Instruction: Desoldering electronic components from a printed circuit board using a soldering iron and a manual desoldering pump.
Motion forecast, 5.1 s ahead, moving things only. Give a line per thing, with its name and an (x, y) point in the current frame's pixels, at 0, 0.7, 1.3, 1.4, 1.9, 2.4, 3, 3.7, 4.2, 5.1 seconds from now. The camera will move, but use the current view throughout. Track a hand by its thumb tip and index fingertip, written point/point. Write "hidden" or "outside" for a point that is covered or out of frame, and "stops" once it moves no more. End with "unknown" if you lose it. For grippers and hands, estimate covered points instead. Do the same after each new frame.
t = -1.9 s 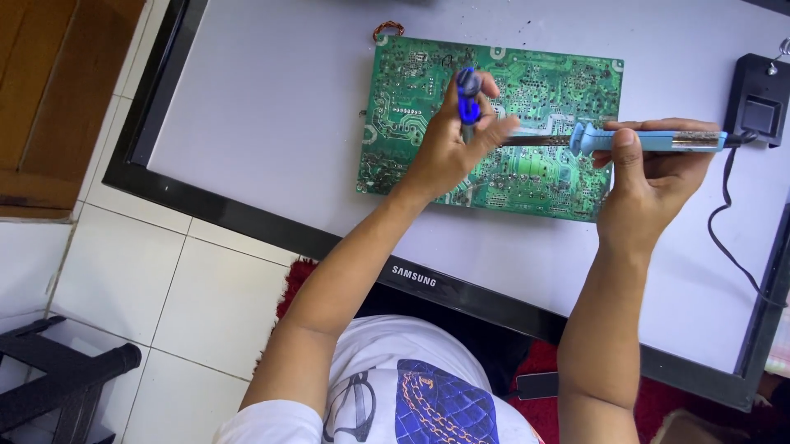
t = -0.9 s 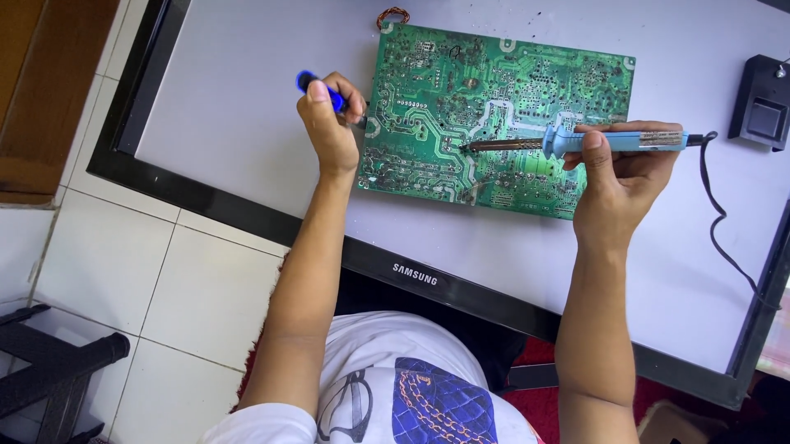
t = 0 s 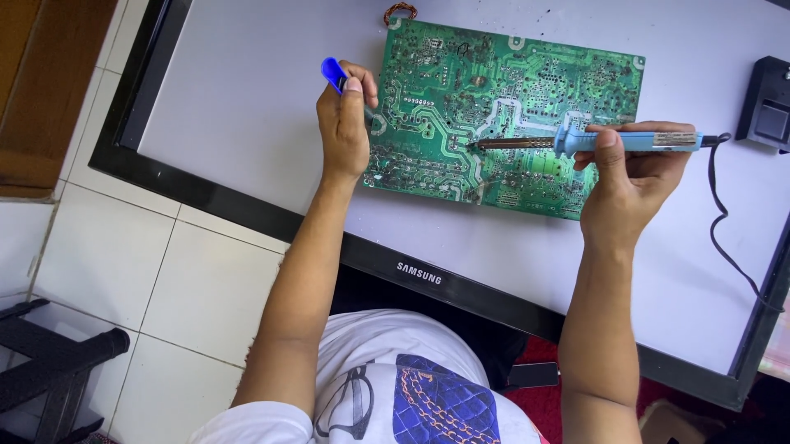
light blue soldering iron: (579, 142) (568, 151) (564, 156) (567, 154) (572, 151) (571, 156) (577, 146) (614, 148) (580, 143) (573, 149)
blue desoldering pump: (349, 92) (343, 96) (329, 79) (359, 84) (425, 99) (426, 100) (433, 100) (452, 90) (322, 85) (343, 87)
left hand: (355, 81)/(374, 93) (351, 85)/(369, 100) (330, 67)/(351, 79) (356, 71)/(383, 82) (431, 87)/(445, 101) (433, 89)/(447, 103) (441, 90)/(454, 105) (497, 120)/(479, 82) (297, 76)/(337, 95) (337, 70)/(362, 112)
right hand: (610, 128)/(634, 134) (581, 159)/(605, 145) (576, 163)/(599, 153) (580, 154)/(596, 144) (585, 148)/(611, 138) (584, 156)/(604, 146) (592, 136)/(613, 134) (641, 139)/(666, 138) (601, 134)/(621, 133) (590, 150)/(611, 142)

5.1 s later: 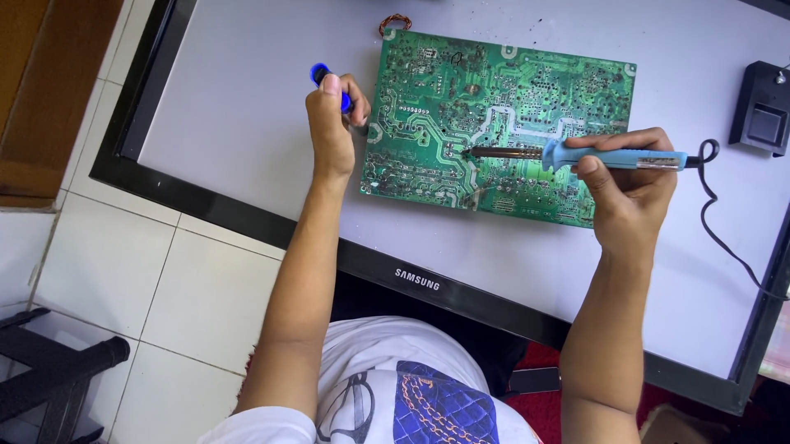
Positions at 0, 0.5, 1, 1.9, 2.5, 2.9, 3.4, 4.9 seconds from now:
light blue soldering iron: (567, 155) (576, 151) (538, 141) (530, 109) (532, 115) (517, 115) (520, 120) (547, 118)
blue desoldering pump: (339, 96) (342, 99) (330, 101) (346, 107) (345, 109) (349, 115) (340, 118) (331, 119)
left hand: (333, 80)/(358, 121) (349, 87)/(366, 101) (335, 91)/(354, 106) (350, 101)/(365, 116) (351, 102)/(364, 118) (355, 109)/(367, 124) (344, 110)/(360, 121) (334, 111)/(347, 120)
right hand: (583, 156)/(603, 148) (607, 146)/(627, 142) (557, 145)/(584, 141) (549, 90)/(573, 91) (551, 94)/(576, 98) (535, 97)/(576, 79) (542, 96)/(576, 104) (566, 111)/(592, 104)

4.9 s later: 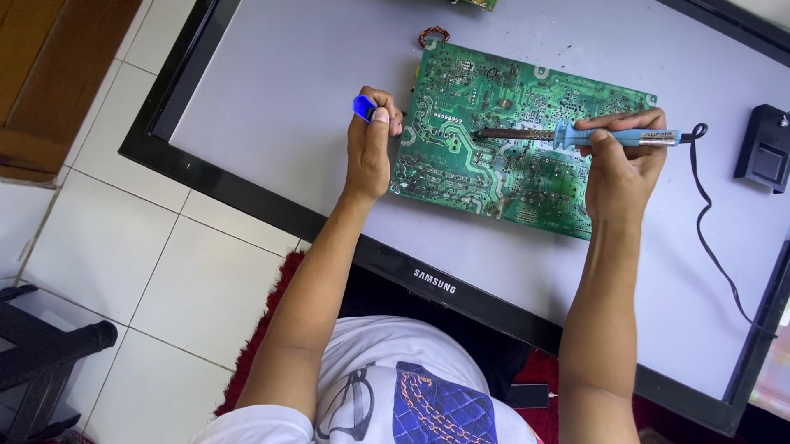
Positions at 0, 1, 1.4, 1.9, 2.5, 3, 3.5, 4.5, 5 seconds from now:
light blue soldering iron: (576, 137) (569, 142) (573, 144) (577, 143) (599, 143) (591, 138) (600, 138) (580, 141) (579, 141)
blue desoldering pump: (377, 117) (372, 104) (427, 68) (455, 75) (477, 76) (362, 70) (380, 94) (392, 91) (388, 98)
left hand: (382, 110)/(391, 120) (378, 99)/(389, 103) (432, 59)/(449, 65) (462, 64)/(474, 73) (489, 85)/(505, 74) (340, 58)/(374, 78) (381, 78)/(398, 107) (402, 83)/(413, 95) (399, 87)/(407, 104)
right hand: (595, 132)/(621, 127) (582, 136)/(611, 132) (594, 131)/(617, 139) (596, 129)/(613, 136) (630, 128)/(648, 139) (619, 125)/(635, 135) (630, 124)/(645, 134) (601, 127)/(621, 141) (600, 129)/(621, 140)

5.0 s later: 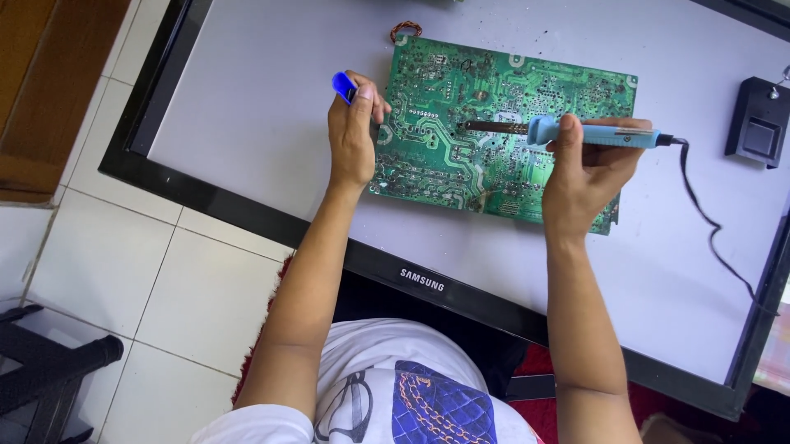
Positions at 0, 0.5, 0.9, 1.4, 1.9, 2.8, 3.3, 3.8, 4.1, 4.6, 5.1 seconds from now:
light blue soldering iron: (552, 131) (562, 129) (566, 126) (525, 146) (564, 126) (558, 139) (561, 141) (562, 138) (562, 138) (554, 138) (563, 139)
blue desoldering pump: (355, 100) (351, 106) (340, 109) (343, 110) (345, 111) stops
left hand: (365, 89)/(375, 104) (362, 95)/(370, 112) (348, 98)/(361, 112) (352, 100)/(365, 116) (356, 101)/(366, 117) stops
right hand: (572, 118)/(594, 127) (592, 112)/(600, 131) (594, 111)/(605, 119) (540, 131)/(558, 129) (590, 113)/(602, 118) (578, 155)/(585, 147) (584, 154)/(589, 147) (587, 151)/(593, 146) (586, 142)/(593, 146) (578, 148)/(584, 145) (592, 149)/(596, 147)

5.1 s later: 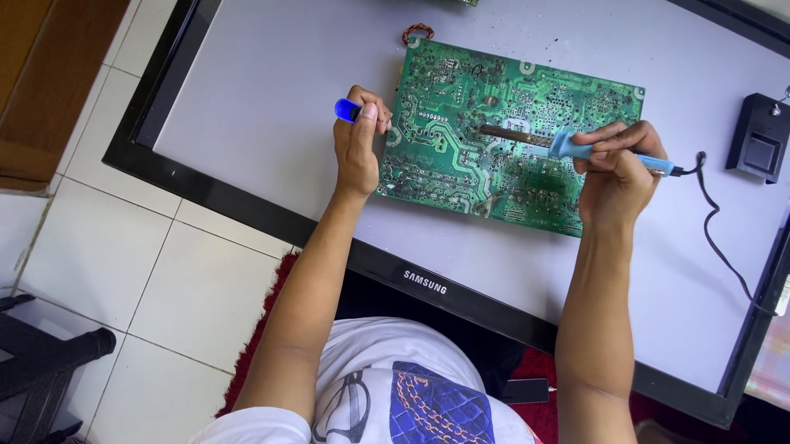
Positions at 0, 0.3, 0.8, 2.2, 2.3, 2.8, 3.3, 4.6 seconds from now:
light blue soldering iron: (571, 147) (576, 147) (557, 158) (574, 128) (570, 126) (568, 124) (578, 142) (582, 175)
blue desoldering pump: (360, 116) (360, 117) (360, 120) (374, 97) (374, 95) (367, 91) (366, 94) (374, 86)
left hand: (371, 107)/(380, 123) (370, 107)/(381, 124) (370, 110)/(381, 125) (386, 85)/(397, 91) (387, 86)/(398, 89) (378, 74)/(387, 86) (353, 46)/(376, 85) (384, 75)/(400, 69)
right hand: (599, 158)/(604, 156) (600, 160)/(607, 158) (576, 182)/(578, 171) (612, 118)/(634, 120) (609, 116)/(631, 118) (603, 109)/(627, 112) (617, 122)/(642, 124) (609, 166)/(640, 177)

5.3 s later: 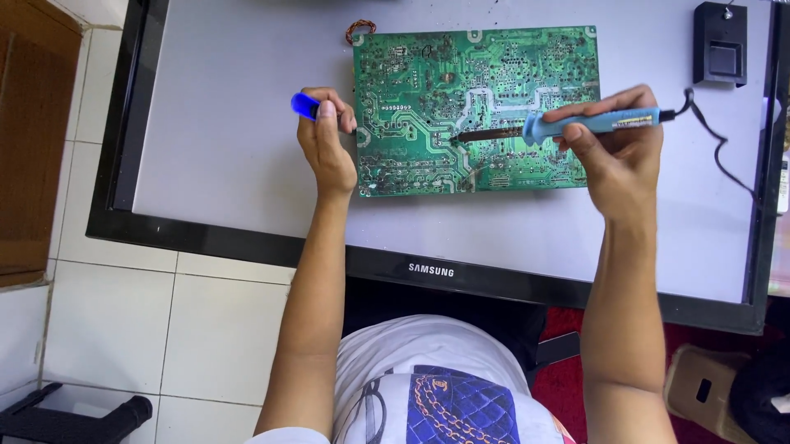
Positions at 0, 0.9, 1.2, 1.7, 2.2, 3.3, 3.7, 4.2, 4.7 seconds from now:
light blue soldering iron: (548, 127) (516, 91) (523, 67) (507, 79) (481, 84) (459, 97) (485, 89) (534, 80) (548, 87)
right hand: (567, 125)/(593, 113) (509, 69)/(552, 67) (526, 21)/(534, 36) (510, 42)/(514, 45) (479, 56)/(506, 65) (450, 103)/(457, 91) (472, 67)/(501, 88) (548, 48)/(572, 46) (569, 58)/(587, 45)

